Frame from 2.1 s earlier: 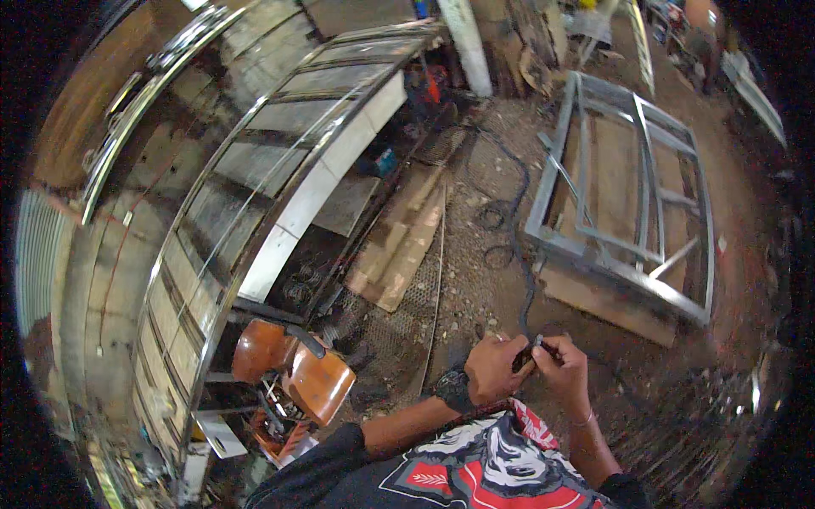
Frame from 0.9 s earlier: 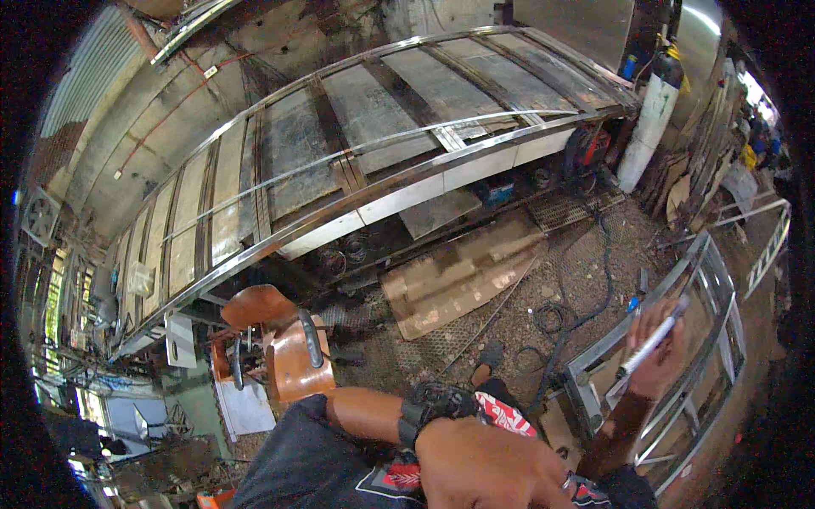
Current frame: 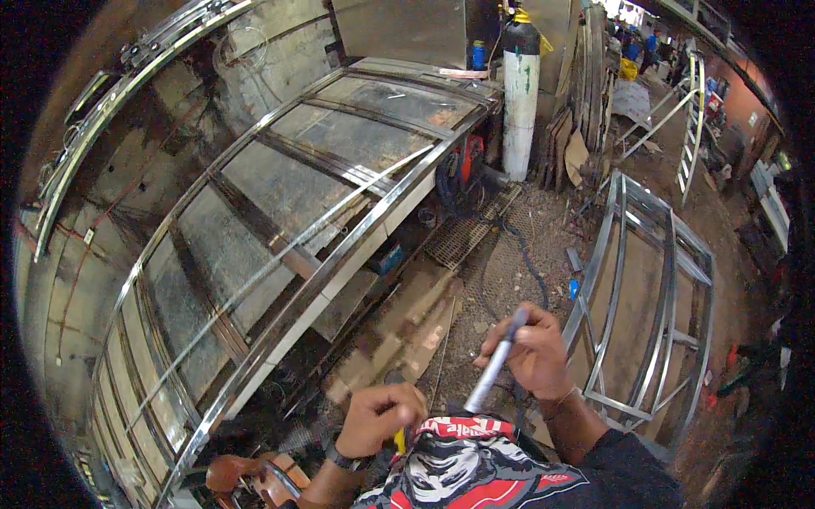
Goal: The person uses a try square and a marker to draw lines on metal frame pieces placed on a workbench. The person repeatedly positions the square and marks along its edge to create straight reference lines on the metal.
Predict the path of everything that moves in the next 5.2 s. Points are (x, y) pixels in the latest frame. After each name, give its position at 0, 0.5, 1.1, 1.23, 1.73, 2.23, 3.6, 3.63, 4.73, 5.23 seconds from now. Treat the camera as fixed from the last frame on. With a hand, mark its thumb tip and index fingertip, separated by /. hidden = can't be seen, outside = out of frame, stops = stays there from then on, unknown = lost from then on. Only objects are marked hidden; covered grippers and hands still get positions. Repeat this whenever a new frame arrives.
white marker pen: (497, 360) (353, 303) (445, 187) (458, 180) (479, 151) (500, 114) hidden hidden (471, 102) (428, 145)
purple and yellow tape measure: (400, 440) (329, 360) (371, 241) (389, 199) (379, 168) (375, 167) (377, 146) stops
steel try square: hidden hidden hidden hidden (455, 78) (455, 78) (455, 78) (455, 78) (456, 81) (401, 132)
left hand: (413, 414)/(428, 405) (352, 338)/(356, 340) (364, 232)/(375, 228) (380, 191)/(392, 192) (391, 175)/(374, 163) (380, 176)/(369, 160) (436, 170)/(418, 167) (435, 169)/(418, 166) (427, 131)/(418, 135) (404, 160)/(402, 158)
right hand: (522, 331)/(512, 327) (354, 294)/(357, 291) (448, 179)/(438, 184) (455, 171)/(448, 176) (480, 151)/(478, 154) (490, 113)/(495, 118) (467, 97)/(470, 103) (465, 97)/(470, 103) (459, 89)/(462, 90) (421, 144)/(423, 151)

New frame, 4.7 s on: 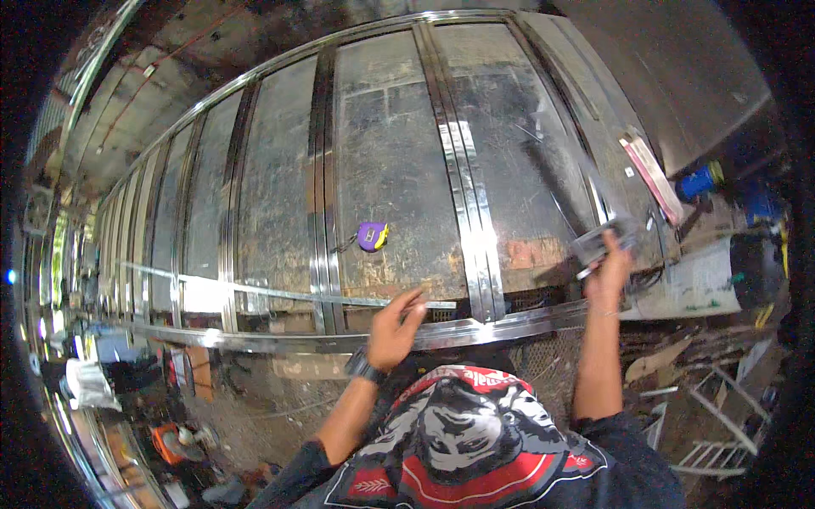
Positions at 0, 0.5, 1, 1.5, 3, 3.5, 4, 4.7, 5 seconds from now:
white marker pen: (591, 267) (454, 282) (446, 314) (394, 334) (411, 342) (521, 350) (500, 302) (472, 404) (445, 382)
steel try square: (609, 219) (432, 233) (407, 242) (407, 242) (407, 242) (431, 230) (376, 257) (447, 343) (428, 329)
long thin metal strip: (255, 290) (255, 290) (255, 290) (255, 290) (255, 290) (255, 290) (255, 290) (221, 295) (297, 304)
left hand: (422, 311)/(418, 292) (407, 271)/(415, 258) (427, 321)/(433, 310) (386, 326)/(394, 310) (390, 342)/(403, 327) (418, 275)/(414, 249) (294, 301)/(350, 282) (422, 303)/(423, 309) (412, 308)/(421, 316)
right hand: (602, 228)/(606, 230) (442, 275)/(444, 279) (477, 302)/(456, 288) (412, 328)/(406, 327) (425, 349)/(429, 338) (503, 332)/(510, 321) (461, 297)/(494, 288) (449, 396)/(474, 394) (420, 372)/(448, 371)

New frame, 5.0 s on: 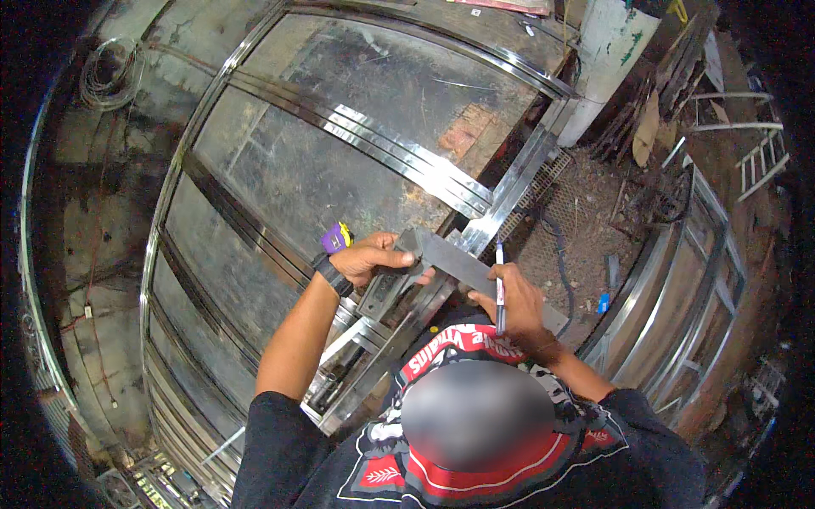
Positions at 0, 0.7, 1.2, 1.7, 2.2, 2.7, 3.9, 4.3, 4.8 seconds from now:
white marker pen: (500, 289) (509, 318) (516, 326) (518, 331) (521, 334) (528, 328) (519, 325) (506, 339) (497, 339)
steel try square: (439, 258) (453, 274) (460, 285) (462, 290) (465, 292) (466, 293) (458, 293) (445, 306) (441, 309)
long thin metal strip: (334, 347) (346, 351) (350, 356) (350, 362) (351, 362) (352, 363) (350, 365) (351, 370) (345, 371)
left hand: (411, 256)/(427, 257) (438, 264)/(442, 264) (443, 272)/(446, 267) (447, 275)/(446, 270) (448, 279)/(448, 271) (447, 280)/(447, 271) (442, 281)/(450, 272) (412, 291)/(445, 274) (424, 299)/(437, 292)
right hand: (474, 301)/(494, 277) (479, 321)/(506, 301) (483, 329)/(511, 310) (487, 333)/(514, 313) (490, 336)/(516, 318) (520, 322)/(515, 300) (505, 318)/(511, 302) (487, 329)/(493, 317) (479, 331)/(486, 319)

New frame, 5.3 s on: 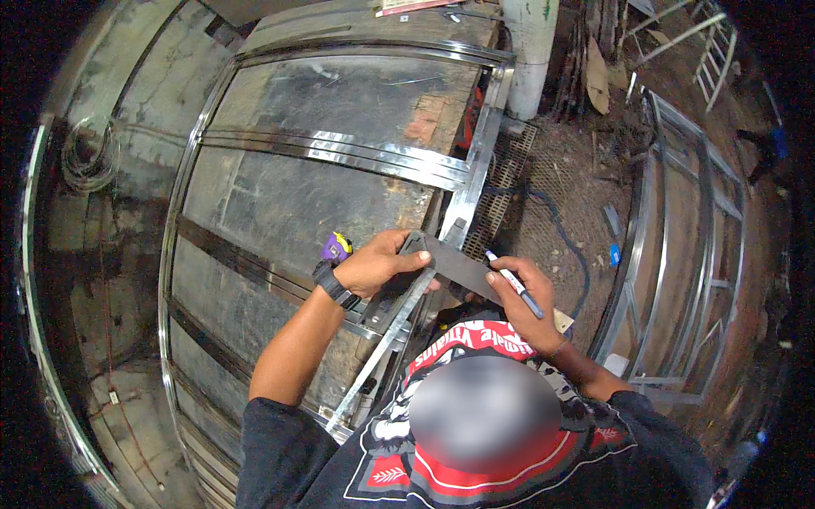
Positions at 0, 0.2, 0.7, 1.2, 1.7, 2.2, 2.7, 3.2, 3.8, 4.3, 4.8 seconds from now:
white marker pen: (514, 284) (515, 283) (514, 282) (516, 279) (517, 280) (515, 285) (503, 274) (523, 268) (499, 283) stops
steel try square: (447, 262) (448, 262) (449, 262) (451, 260) (451, 261) (449, 260) (445, 259) (448, 259) (438, 270) stops
left hand: (431, 256)/(437, 255) (430, 254)/(437, 255) (429, 253)/(434, 254) (428, 252)/(430, 248) (428, 255)/(429, 247) (428, 254)/(431, 250) (429, 256)/(432, 250) (426, 254)/(430, 249) (413, 274)/(431, 257) (413, 274)/(426, 269) (412, 274)/(427, 269)
right hand: (493, 278)/(497, 266) (494, 277)/(496, 266) (494, 276)/(498, 263) (500, 273)/(500, 259) (502, 274)/(501, 260) (499, 279)/(493, 260) (483, 272)/(477, 254) (505, 267)/(503, 247) (483, 282)/(480, 272) stops

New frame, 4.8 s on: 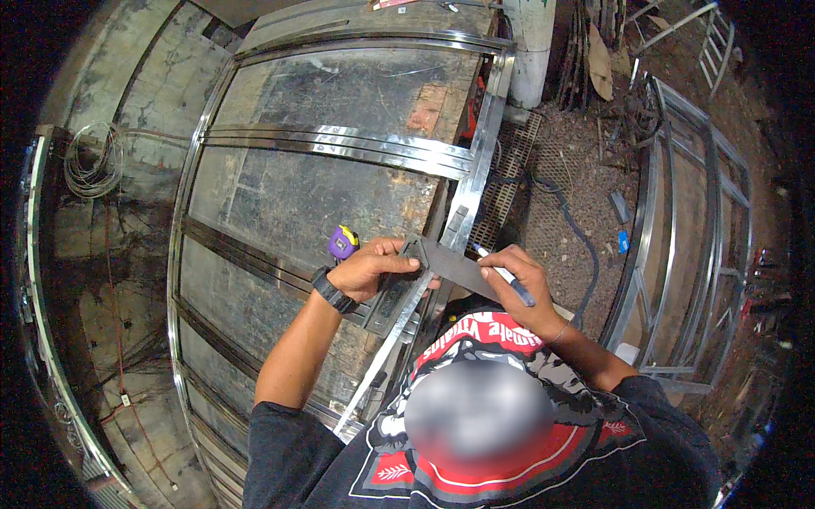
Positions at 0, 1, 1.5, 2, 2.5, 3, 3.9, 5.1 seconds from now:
white marker pen: (504, 274) (510, 273) (502, 275) (501, 275) (517, 266) (519, 268) (499, 332) (509, 337)
steel try square: (443, 262) (445, 262) (444, 261) (444, 263) (450, 261) (450, 265) (423, 312) (437, 311)
long thin metal strip: (373, 366) (371, 367) (372, 365) (371, 366) (369, 373) (368, 377) (361, 401) (360, 428)
left hand: (418, 264)/(433, 258) (425, 259)/(430, 257) (423, 260)/(429, 255) (423, 260)/(429, 254) (425, 258)/(428, 250) (422, 260)/(427, 255) (370, 291)/(378, 293) (366, 317)/(405, 333)
right hand: (489, 273)/(485, 265) (494, 270)/(492, 257) (482, 274)/(476, 255) (480, 275)/(475, 257) (504, 267)/(500, 251) (504, 274)/(497, 260) (480, 331)/(478, 318) (486, 338)/(485, 329)

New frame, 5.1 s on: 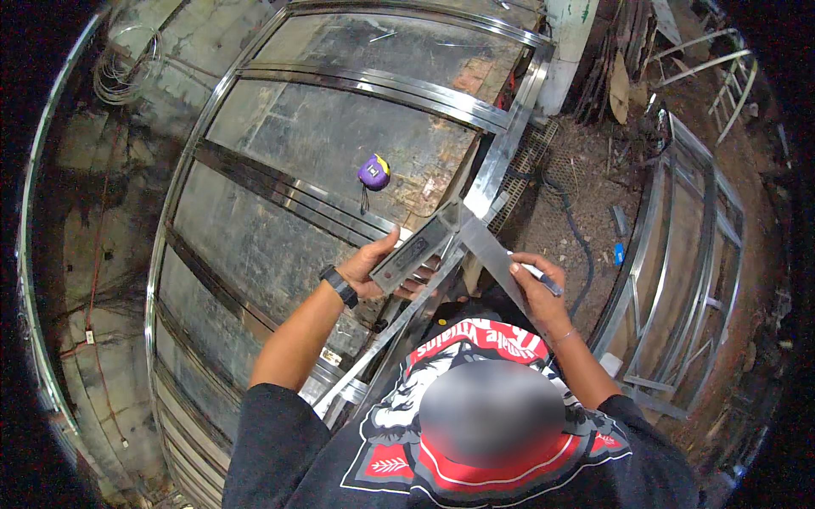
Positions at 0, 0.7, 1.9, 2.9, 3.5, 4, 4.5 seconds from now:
white marker pen: (535, 272) (527, 298) (518, 296) stops
steel try square: (469, 234) (469, 274) stops
long thin metal strip: (363, 361) (375, 352) (387, 339) stops
left hand: (397, 229)/(430, 257) (434, 234)/(448, 258) (453, 259)/(455, 262) stops
right hand: (513, 270)/(511, 264) (514, 296)/(512, 289) (505, 293)/(506, 283) stops

